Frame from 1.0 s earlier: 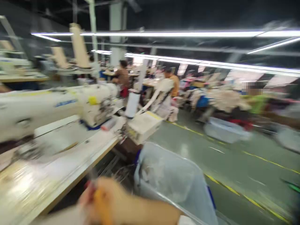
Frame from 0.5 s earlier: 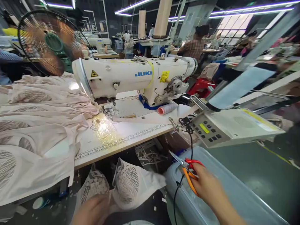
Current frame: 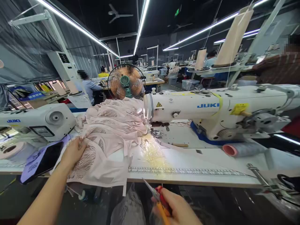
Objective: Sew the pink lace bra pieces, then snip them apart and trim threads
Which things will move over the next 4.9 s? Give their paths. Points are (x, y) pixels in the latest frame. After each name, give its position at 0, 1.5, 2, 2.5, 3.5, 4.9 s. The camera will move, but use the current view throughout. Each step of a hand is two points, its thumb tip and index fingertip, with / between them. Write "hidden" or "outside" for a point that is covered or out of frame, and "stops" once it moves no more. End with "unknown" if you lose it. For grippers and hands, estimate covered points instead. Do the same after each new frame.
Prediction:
scissors with red and orange handles: (159, 200) outside outside outside (170, 224) outside
pink lace bra piece: (96, 159) outside outside outside outside outside
left hand: (86, 143)/(83, 138) (105, 217)/(109, 222) outside outside (146, 222)/outside (152, 207)/(144, 190)
right hand: (151, 196)/(155, 198) outside unknown

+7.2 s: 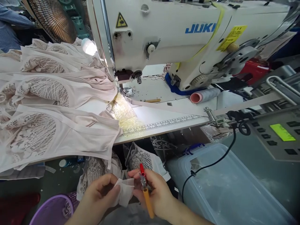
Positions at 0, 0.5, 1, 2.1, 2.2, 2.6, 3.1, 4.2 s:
scissors with red and orange handles: (145, 189) (145, 197) (143, 189) (157, 183) (157, 184) (158, 181) (155, 182) (131, 149)
pink lace bra piece: (120, 193) (120, 205) (120, 203) (121, 200) (121, 200) (123, 201) (123, 200) (114, 170)
left hand: (122, 184)/(119, 195) (118, 196)/(114, 209) unknown
right hand: (130, 194)/(132, 182) (128, 202)/(143, 197) (130, 202)/(139, 195) (158, 208)/(169, 187) (158, 207)/(169, 187) (162, 197)/(168, 185) (161, 209)/(170, 184) (116, 157)/(128, 152)

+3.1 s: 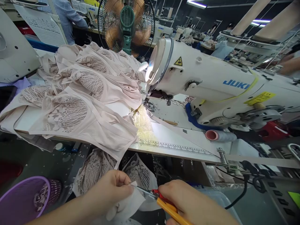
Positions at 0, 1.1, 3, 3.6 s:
scissors with red and orange handles: (159, 199) (148, 157) (136, 149) (134, 154)
pink lace bra piece: (126, 203) (127, 170) (118, 151) (117, 148)
left hand: (137, 187)/(129, 193) (136, 155)/(134, 160) (108, 149)/(115, 148) (105, 144)/(112, 142)
right hand: outside/(175, 207) (133, 158)/(142, 159) (139, 146)/(135, 142) (137, 149)/(131, 147)

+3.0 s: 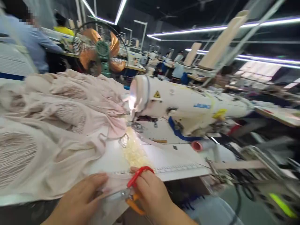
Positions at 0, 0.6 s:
scissors with red and orange handles: (132, 189) (131, 198)
left hand: (98, 202)/(107, 196) (93, 198)/(102, 190)
right hand: (135, 183)/(129, 179) (134, 189)/(126, 186)

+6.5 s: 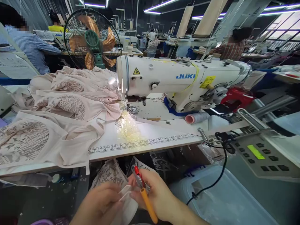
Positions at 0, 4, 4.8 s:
scissors with red and orange handles: (142, 189) (156, 207) (146, 192)
pink lace bra piece: (123, 201) (99, 184) (99, 184)
pink lace bra piece: (40, 142) (107, 216) (116, 218)
right hand: (130, 193)/(139, 191) (152, 221)/(155, 212) unknown

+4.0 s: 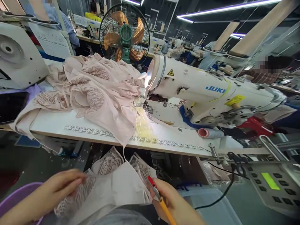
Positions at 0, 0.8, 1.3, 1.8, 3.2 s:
scissors with red and orange handles: (158, 196) (150, 181) (146, 174) (155, 169) (196, 183)
pink lace bra piece: (110, 191) (113, 191) (107, 193) (122, 186) (168, 181)

